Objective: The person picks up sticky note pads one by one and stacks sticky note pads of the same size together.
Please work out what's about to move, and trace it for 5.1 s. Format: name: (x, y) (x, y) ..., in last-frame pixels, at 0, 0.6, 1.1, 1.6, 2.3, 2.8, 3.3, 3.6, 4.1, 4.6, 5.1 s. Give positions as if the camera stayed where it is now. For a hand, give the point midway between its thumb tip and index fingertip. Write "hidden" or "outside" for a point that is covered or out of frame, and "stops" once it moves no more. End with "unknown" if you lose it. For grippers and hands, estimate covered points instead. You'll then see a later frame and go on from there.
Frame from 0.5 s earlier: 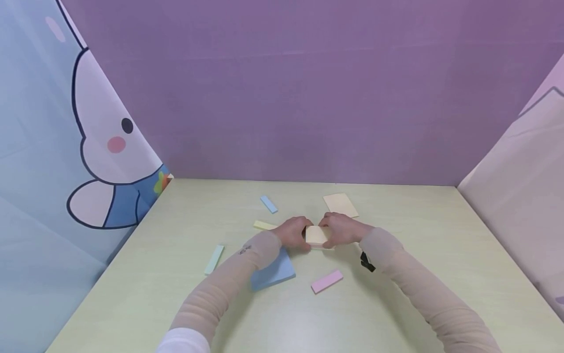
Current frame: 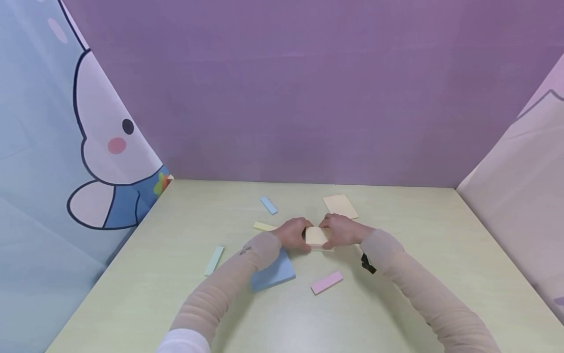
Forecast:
left hand: (310, 241) (311, 242) (310, 242) (310, 242) (311, 241) (311, 241) (311, 241) (311, 241) (310, 237) (303, 234) (309, 275)
right hand: (320, 241) (319, 239) (320, 240) (319, 240) (326, 241) (327, 242) (327, 241) (326, 241) (326, 241) (333, 234) (335, 267)

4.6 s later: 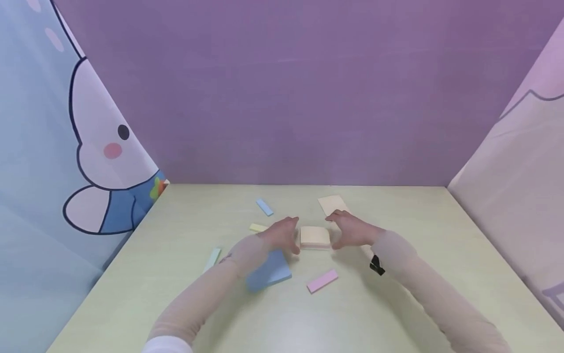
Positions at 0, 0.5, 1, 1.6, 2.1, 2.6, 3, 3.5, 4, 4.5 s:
narrow pink sticky note pad: (323, 280) (323, 280) (322, 281) (321, 278) (317, 271) (315, 267) stops
left hand: (298, 235) (304, 275) (308, 292) (309, 291) (303, 274) (303, 268) (303, 265) (303, 265) (303, 265) (296, 253)
right hand: (328, 234) (329, 267) (328, 277) (326, 275) (325, 274) (324, 271) stops

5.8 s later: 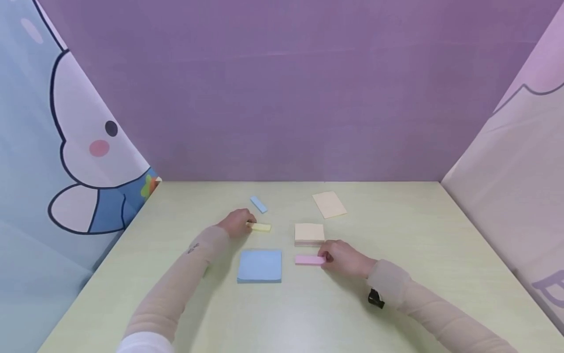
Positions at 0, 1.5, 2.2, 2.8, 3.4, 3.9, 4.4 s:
narrow yellow sticky note pad: (258, 227) (258, 229) (257, 230) (260, 233) (265, 235) (272, 238) (277, 241)
left hand: (251, 228) (249, 231) (249, 233) (251, 235) (253, 237) (264, 239) (268, 244)

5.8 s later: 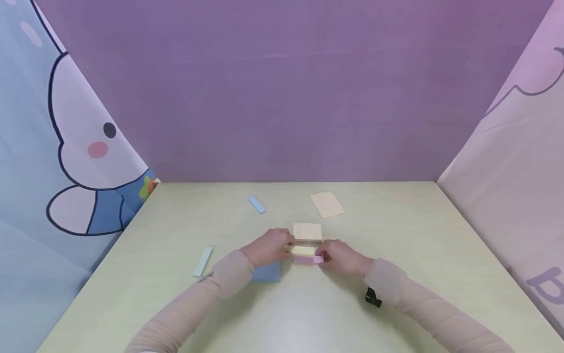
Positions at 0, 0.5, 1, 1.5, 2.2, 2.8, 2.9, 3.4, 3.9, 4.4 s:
narrow yellow sticky note pad: (301, 250) (305, 252) (307, 255) (309, 257) stops
left hand: (291, 253) (296, 256) (299, 258) (301, 260) (302, 263) (299, 262) stops

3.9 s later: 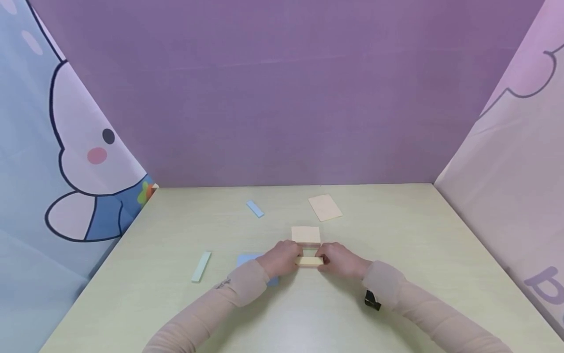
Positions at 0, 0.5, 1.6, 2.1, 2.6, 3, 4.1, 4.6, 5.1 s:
narrow green sticky note pad: (202, 267) (202, 267) (202, 267) (201, 268) (205, 266) (210, 262) (212, 259) (212, 259) (216, 254)
left hand: (297, 265) (296, 266) (217, 244) (203, 259) (204, 259) (206, 259) (208, 261) (207, 261) (210, 256)

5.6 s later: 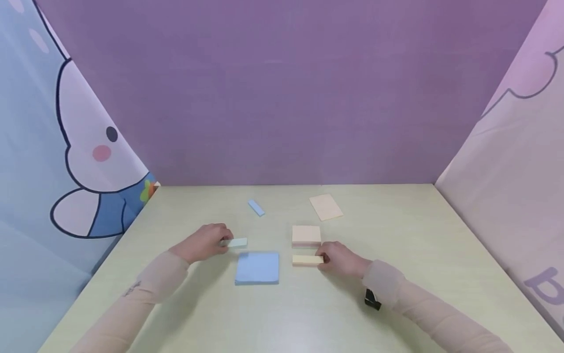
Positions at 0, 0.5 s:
narrow green sticky note pad: (234, 243) (253, 244)
left hand: (227, 247) (246, 247)

